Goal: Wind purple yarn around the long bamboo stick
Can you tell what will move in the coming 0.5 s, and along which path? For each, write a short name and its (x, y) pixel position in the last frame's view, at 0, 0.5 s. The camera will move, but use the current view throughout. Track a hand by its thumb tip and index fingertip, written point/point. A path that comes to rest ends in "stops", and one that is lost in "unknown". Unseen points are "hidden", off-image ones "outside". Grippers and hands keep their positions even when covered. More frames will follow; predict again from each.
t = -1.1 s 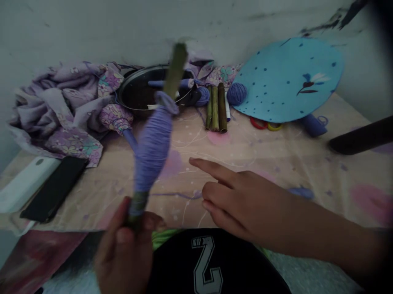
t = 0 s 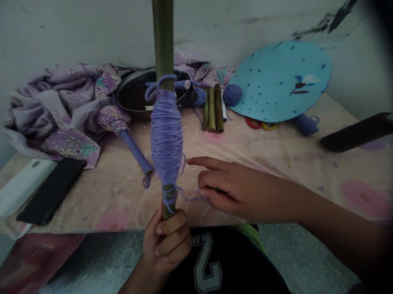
bamboo spool with thick bundle of purple yarn: (166, 135) (167, 143)
left hand: (172, 204)/(160, 225) (180, 205)/(175, 212)
right hand: (205, 194)/(208, 203) (197, 186)/(206, 196)

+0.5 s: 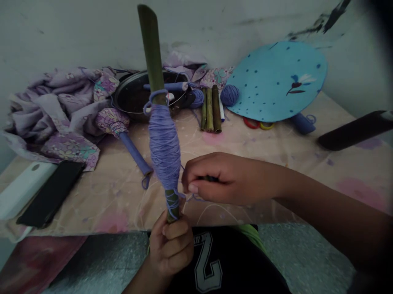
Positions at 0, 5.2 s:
bamboo spool with thick bundle of purple yarn: (165, 145) (162, 195)
left hand: (179, 206)/(173, 213) (155, 194)/(168, 186)
right hand: (193, 187)/(203, 197) (246, 191)/(244, 193)

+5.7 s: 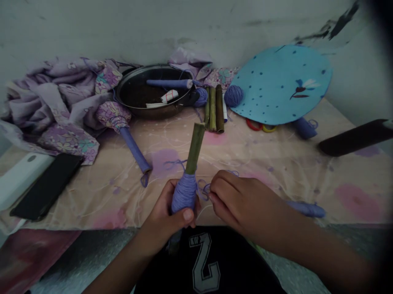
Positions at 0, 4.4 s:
long bamboo stick wrapped in purple yarn: (295, 207) (256, 176)
bamboo spool with thick bundle of purple yarn: (185, 193) (81, 149)
left hand: (192, 213)/(189, 194) (94, 153)/(70, 146)
right hand: (214, 197)/(214, 201) (211, 135)/(211, 147)

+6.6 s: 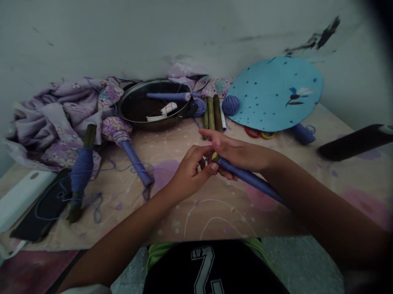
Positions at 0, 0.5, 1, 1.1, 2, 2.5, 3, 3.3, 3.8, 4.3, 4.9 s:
long bamboo stick wrapped in purple yarn: (253, 180) (256, 182) (233, 161) (232, 160) (261, 179) (261, 182) (247, 175) (247, 168) (241, 171) (235, 175) (249, 175)
left hand: (218, 166)/(217, 152) (214, 164)/(212, 159) (210, 167)/(209, 168) (210, 168)/(210, 171) (213, 181)/(212, 181) (218, 181)/(211, 184) (217, 182)/(215, 188) (219, 184)/(214, 190) (221, 185)/(224, 166) (217, 174)/(221, 169) (210, 178)/(213, 176)
right hand: (207, 142)/(199, 132) (217, 159)/(210, 146) (221, 159)/(221, 153) (222, 161)/(222, 154) (223, 172)/(223, 163) (222, 174)/(223, 170) (229, 182)/(232, 167) (233, 175)/(230, 168) (232, 173)/(223, 169) (221, 180)/(213, 168) (218, 177)/(220, 165)

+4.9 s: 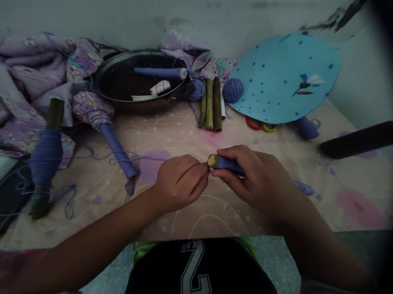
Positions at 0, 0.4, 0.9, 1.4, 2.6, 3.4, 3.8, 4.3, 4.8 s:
long bamboo stick wrapped in purple yarn: (253, 173) (274, 181) (263, 187) (253, 188) (270, 189) (257, 185) (256, 183) (260, 177) (277, 186)
left hand: (205, 174)/(208, 172) (204, 175)/(205, 173) (206, 179)/(203, 181) (211, 176)/(204, 177) (205, 179)/(204, 178) (212, 171)/(205, 174) (213, 171)/(207, 176) (209, 176)/(206, 180) (203, 179)/(207, 178)
right hand: (215, 174)/(218, 159) (214, 171)/(219, 162) (206, 190)/(209, 174) (204, 194)/(206, 169) (209, 185)/(210, 173) (208, 192)/(211, 171) (208, 193)/(205, 174) (217, 178)/(210, 164) (219, 171)/(215, 165)

